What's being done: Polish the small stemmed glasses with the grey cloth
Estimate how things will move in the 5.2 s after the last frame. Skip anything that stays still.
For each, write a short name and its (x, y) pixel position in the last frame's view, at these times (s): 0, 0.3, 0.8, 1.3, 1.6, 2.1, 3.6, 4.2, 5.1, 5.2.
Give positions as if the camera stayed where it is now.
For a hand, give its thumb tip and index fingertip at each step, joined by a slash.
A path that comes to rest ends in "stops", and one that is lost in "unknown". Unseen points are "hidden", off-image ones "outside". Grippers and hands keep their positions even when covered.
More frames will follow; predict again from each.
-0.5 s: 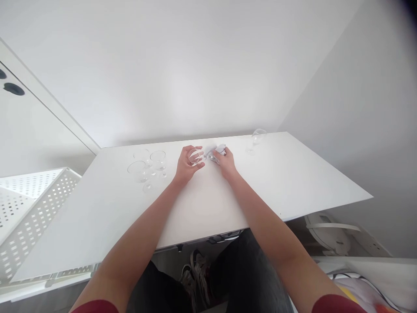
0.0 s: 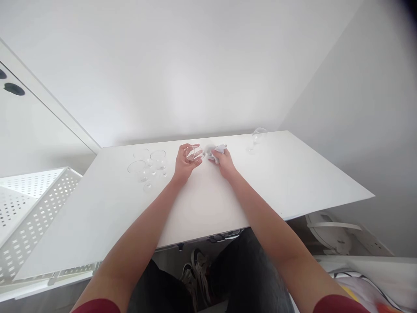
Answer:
grey cloth: (216, 153) (214, 153) (212, 158) (217, 155) (214, 155) (197, 173) (234, 154) (224, 152) (180, 160) (198, 153)
small stemmed glass: (195, 154) (193, 152) (193, 152) (195, 153) (188, 151) (190, 151) (245, 137) stops
small stemmed glass: (159, 161) (159, 161) (159, 161) (159, 161) (159, 161) (159, 161) (159, 161) (159, 161) (170, 159) (182, 152)
left hand: (203, 160)/(194, 148) (196, 155)/(189, 146) (196, 156)/(189, 146) (196, 157)/(192, 146) (193, 153)/(188, 143) (197, 155)/(190, 143) (191, 150)/(194, 152) (189, 151)/(193, 155) unknown
right hand: (211, 149)/(214, 149) (209, 147)/(210, 150) (208, 148)/(210, 157) (219, 141)/(217, 150) (212, 157)/(207, 154) (204, 175)/(190, 167) (232, 161)/(235, 155) (225, 159)/(225, 152) (180, 162)/(177, 161) (189, 153)/(191, 152)

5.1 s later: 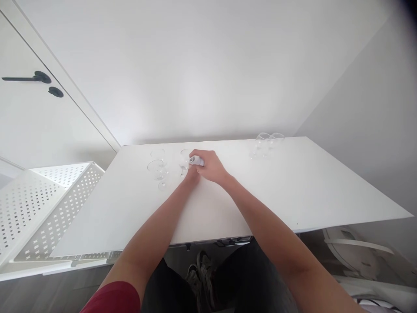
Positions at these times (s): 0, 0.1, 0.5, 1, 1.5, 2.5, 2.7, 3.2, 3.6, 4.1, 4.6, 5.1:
grey cloth: (196, 161) (214, 155) (224, 158) (225, 153) (220, 150) (210, 155) (213, 156) (213, 155) (212, 157) (216, 156) (217, 154) (232, 151)
small stemmed glass: (186, 159) (199, 154) (205, 153) (202, 154) (207, 152) (203, 151) (207, 153) (207, 152) (204, 154) (207, 152) (209, 152) (225, 151)
right hand: (196, 163)/(193, 162) (205, 154)/(207, 154) (221, 151)/(220, 153) (224, 149)/(228, 151) (224, 149)/(229, 150) (211, 162)/(212, 147) (217, 157)/(213, 146) (217, 155)/(212, 147) (212, 160)/(210, 147) (217, 158)/(213, 146) (220, 153)/(218, 144) (235, 145)/(232, 145)

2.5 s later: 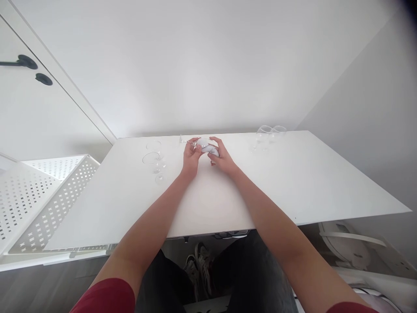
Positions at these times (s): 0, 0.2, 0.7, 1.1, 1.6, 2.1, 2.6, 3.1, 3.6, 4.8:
grey cloth: (208, 149) (211, 150) (211, 149) (210, 150) (214, 149) (215, 148) (231, 145) (236, 136) (217, 144) (223, 148)
small stemmed glass: (201, 144) (205, 146) (204, 145) (202, 147) (205, 145) (207, 146) (224, 145) (210, 149) stops
left hand: (201, 145)/(200, 140) (204, 147)/(203, 141) (203, 145)/(203, 140) (200, 143)/(203, 140) (204, 146)/(203, 141) (206, 147)/(205, 141) (207, 147)/(216, 148) (209, 149)/(215, 148) (202, 142)/(214, 154) (208, 146)/(216, 154)
right hand: (209, 156)/(210, 140) (216, 150)/(212, 140) (215, 149)/(211, 140) (210, 154)/(208, 141) (215, 152)/(211, 139) (218, 146)/(217, 137) (234, 138)/(231, 138) (236, 138)/(238, 141) (223, 144)/(218, 143) (224, 139)/(215, 142)

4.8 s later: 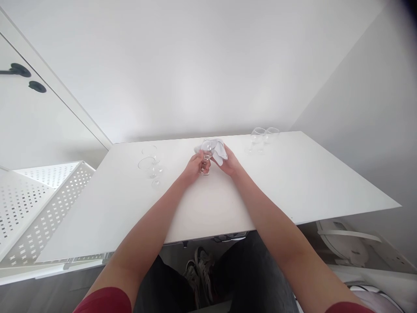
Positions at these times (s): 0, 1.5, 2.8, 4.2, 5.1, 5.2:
grey cloth: (218, 151) (223, 148) (205, 162) (216, 149) stops
small stemmed glass: (208, 150) (213, 153) (197, 148) stops
left hand: (204, 149)/(212, 157) (213, 156)/(214, 166) (198, 148)/(201, 145) (203, 152)/(196, 140) (207, 153)/(199, 145) (205, 152)/(198, 145)
right hand: (219, 142)/(211, 145) (223, 146)/(217, 144) (201, 158)/(202, 161) (212, 148)/(212, 148) (212, 148)/(213, 151) (212, 148)/(214, 151)

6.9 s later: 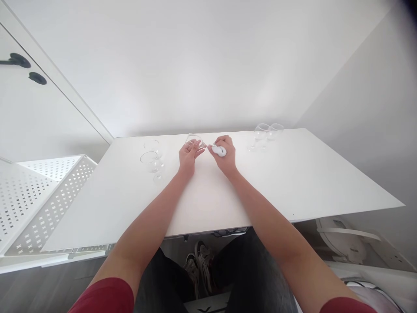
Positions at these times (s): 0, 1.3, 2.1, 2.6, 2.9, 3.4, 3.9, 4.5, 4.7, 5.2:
grey cloth: (220, 150) (205, 160) (214, 171) (270, 171) (267, 166) (258, 171) (191, 182) (208, 154) (214, 142) (217, 147)
small stemmed glass: (195, 143) (197, 143) (215, 148) (274, 145) (272, 140) stops
small stemmed glass: (150, 162) (150, 162) (150, 162) (150, 162) (150, 162) (150, 162) (150, 162) (192, 137) (206, 128) (206, 144)
left hand: (198, 141)/(198, 141) (205, 145)/(198, 135) (207, 147)/(198, 134) (202, 146)/(205, 145) (202, 145)/(207, 148) (201, 145)/(207, 148) (195, 142)/(199, 146) unknown
right hand: (210, 145)/(217, 150) (210, 163)/(199, 156) (221, 176)/(211, 167) (278, 178)/(268, 164) (273, 173)/(265, 159) (264, 174)/(264, 160) (198, 187)/(190, 168) unknown

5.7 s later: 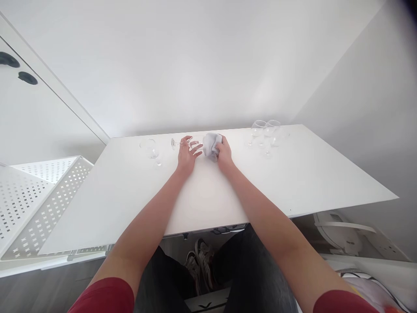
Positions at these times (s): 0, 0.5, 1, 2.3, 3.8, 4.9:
grey cloth: (212, 146) (210, 147) (201, 151) (203, 150) (208, 147) (219, 145)
small stemmed glass: (198, 144) (197, 144) (193, 145) (199, 140) (201, 140) (213, 142)
left hand: (184, 137)/(192, 138) (183, 137)/(191, 140) (179, 138)/(186, 139) (196, 140)/(196, 138) (198, 142)/(197, 131) (200, 141)/(208, 142)
right hand: (216, 142)/(216, 139) (209, 147)/(210, 146) (200, 158)/(204, 142) (201, 153)/(199, 141) (210, 148)/(206, 137) (224, 134)/(219, 135)

